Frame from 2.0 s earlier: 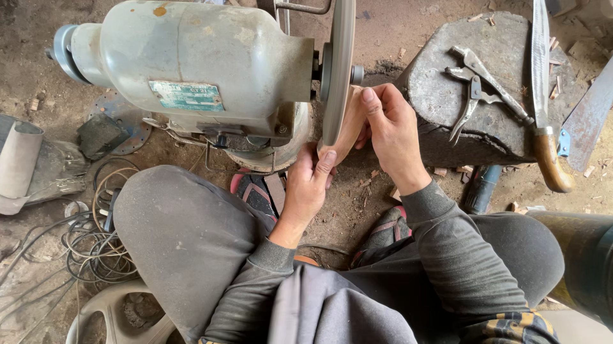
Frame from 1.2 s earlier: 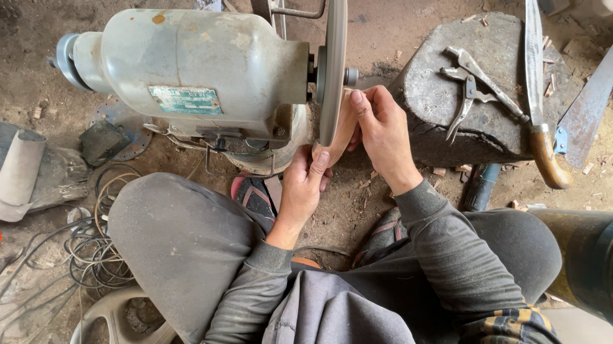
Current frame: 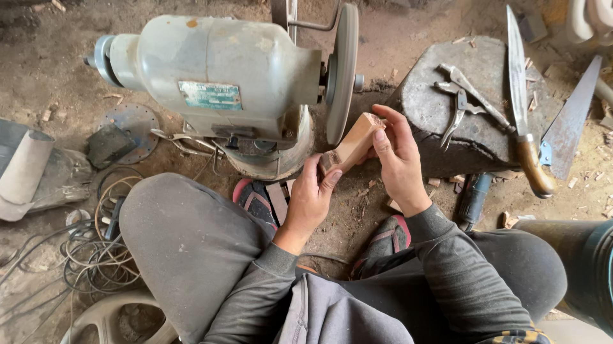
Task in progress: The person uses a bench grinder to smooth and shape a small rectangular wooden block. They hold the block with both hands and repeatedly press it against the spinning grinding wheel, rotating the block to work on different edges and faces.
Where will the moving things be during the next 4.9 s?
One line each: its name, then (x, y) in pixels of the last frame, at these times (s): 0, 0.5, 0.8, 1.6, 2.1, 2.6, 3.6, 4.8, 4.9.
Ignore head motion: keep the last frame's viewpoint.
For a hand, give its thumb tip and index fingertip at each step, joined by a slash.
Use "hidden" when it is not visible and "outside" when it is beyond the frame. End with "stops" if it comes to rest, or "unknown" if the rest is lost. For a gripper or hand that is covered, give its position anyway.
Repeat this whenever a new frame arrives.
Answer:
curved wooden block: (352, 143) (348, 128) (349, 127) (340, 145) (335, 165) (360, 157) (347, 129) (341, 129) (341, 129)
left hand: (337, 173)/(327, 157) (334, 154)/(331, 149) (331, 152)/(331, 152) (325, 166)/(330, 167) (320, 187)/(327, 184) (363, 189)/(355, 177) (358, 149)/(356, 151) (347, 151)/(347, 163) (346, 152)/(346, 164)
right hand: (379, 131)/(375, 109) (366, 108)/(362, 99) (362, 106)/(359, 98) (347, 119)/(351, 111) (343, 146)/(346, 134) (378, 127)/(369, 132) (361, 94)/(361, 89) (354, 93)/(358, 96) (353, 93)/(358, 96)

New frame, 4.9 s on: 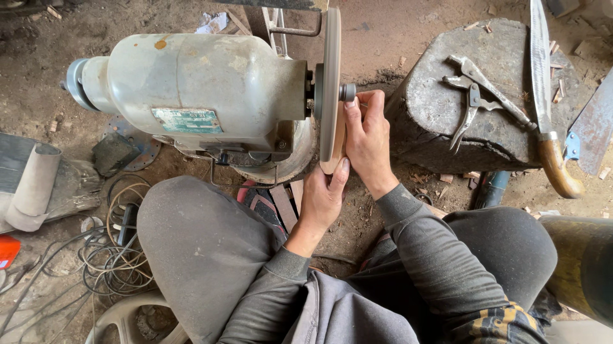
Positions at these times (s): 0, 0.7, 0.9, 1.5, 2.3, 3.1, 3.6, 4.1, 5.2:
curved wooden block: (339, 139) (335, 141) (335, 142) (333, 154) (330, 171) (355, 162) (347, 140) (339, 147) (355, 204)
left hand: (345, 164)/(346, 173) (339, 168)/(343, 177) (338, 171)/(344, 174) (336, 181)/(343, 180) (335, 198)/(338, 203) (362, 192)/(352, 184) (352, 168)/(354, 160) (341, 177)/(347, 175) (345, 230)/(324, 204)
right hand: (352, 100)/(357, 102) (355, 107)/(357, 110) (354, 109)/(356, 110) (350, 121)/(354, 121) (345, 145)/(352, 139) (377, 134)/(369, 119) (366, 106)/(365, 95) (352, 117)/(355, 106) (385, 206)/(381, 170)

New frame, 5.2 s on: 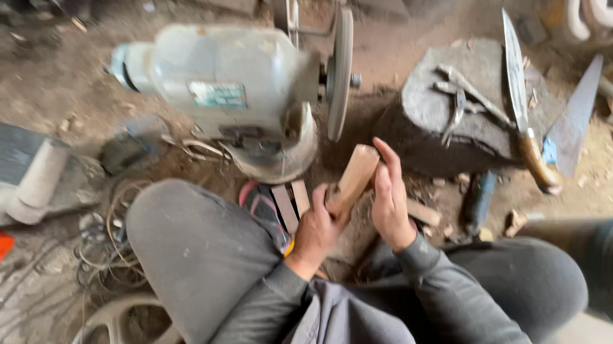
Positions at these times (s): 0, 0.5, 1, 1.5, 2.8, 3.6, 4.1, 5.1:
curved wooden block: (354, 178) (366, 162) (362, 129) (358, 115) (348, 115) (344, 122) (341, 131) (354, 162)
left hand: (345, 209)/(325, 185) (363, 200)/(357, 176) (354, 152)/(353, 152) (349, 139)/(353, 146) (343, 140)/(347, 151) (340, 144)/(344, 155) (336, 152)/(344, 168) (360, 198)/(359, 193)
right hand: (382, 170)/(377, 141) (391, 155)/(390, 121) (375, 122)/(387, 98) (366, 112)/(382, 87) (353, 107)/(364, 83) (353, 105)/(357, 89) (348, 114)/(353, 98) (374, 147)/(368, 130)

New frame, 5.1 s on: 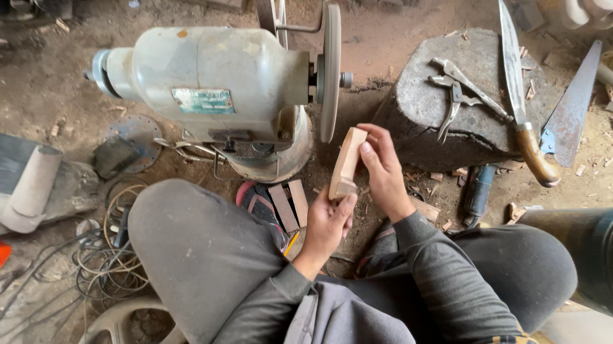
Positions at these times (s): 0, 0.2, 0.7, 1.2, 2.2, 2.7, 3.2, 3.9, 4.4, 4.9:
curved wooden block: (347, 162) (345, 150) (345, 118) (344, 112) (335, 127) (334, 137) (341, 161) (342, 117) (336, 121) (335, 136)
left hand: (353, 198)/(352, 193) (347, 177)/(347, 179) (347, 145)/(349, 152) (346, 139)/(350, 146) (333, 152)/(336, 171) (329, 162)/(343, 176) (352, 191)/(343, 189) (342, 143)/(350, 154) (331, 150)/(344, 163) (326, 161)/(344, 177)
right hand: (366, 147)/(360, 129) (365, 136)/(365, 115) (357, 102)/(360, 82) (355, 93)/(357, 77) (341, 110)/(346, 93) (340, 120)/(346, 102) (361, 147)/(357, 124) (353, 102)/(353, 82) (342, 108)/(346, 89) (341, 121)/(346, 102)

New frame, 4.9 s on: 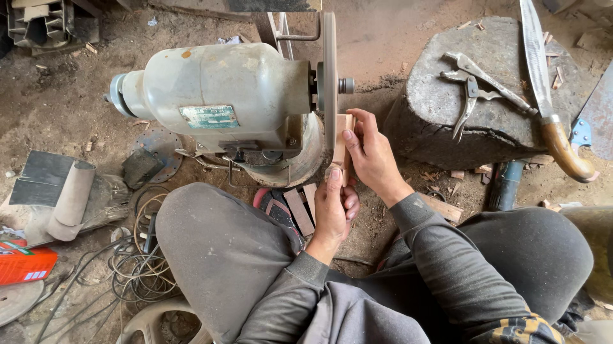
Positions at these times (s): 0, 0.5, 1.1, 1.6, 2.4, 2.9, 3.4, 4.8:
curved wooden block: (341, 145) (343, 161) (370, 166) (370, 165) (365, 170) (357, 161) (352, 144) (351, 153)
left hand: (333, 171)/(353, 185) (339, 187)/(356, 197) (367, 201)/(354, 178) (379, 198)/(376, 196) (379, 204)/(373, 183) (369, 188)/(369, 179) (360, 163)/(364, 165) (364, 175)/(368, 175)
right hand: (345, 130)/(350, 111) (350, 147)/(353, 125) (390, 148)/(388, 128) (378, 144)/(379, 123) (368, 147)/(365, 133) (357, 128)/(356, 125) (355, 108)/(357, 114) (354, 114)/(357, 114)

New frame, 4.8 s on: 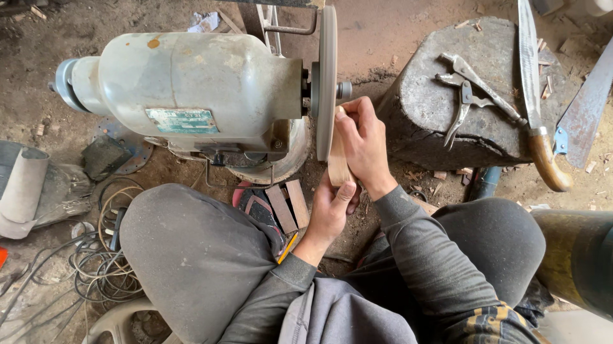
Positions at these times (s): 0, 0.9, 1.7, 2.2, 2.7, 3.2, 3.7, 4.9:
curved wooden block: (337, 156) (373, 185) (352, 159) (347, 154) (343, 152) (345, 158) (341, 157) (347, 158)
left hand: (349, 183)/(353, 180) (367, 173)/(364, 147) (364, 157)/(360, 148) (364, 152)/(358, 143) (363, 162)/(368, 168) (361, 188)/(353, 197) (347, 195)/(341, 206) (344, 157)/(331, 154)
right hand: (342, 113)/(345, 113) (368, 151)/(362, 154) (364, 164)/(358, 138) (359, 156)/(355, 131) (351, 141)/(345, 141) (360, 128)/(360, 140) (355, 123)/(359, 139) (350, 168)/(357, 142)

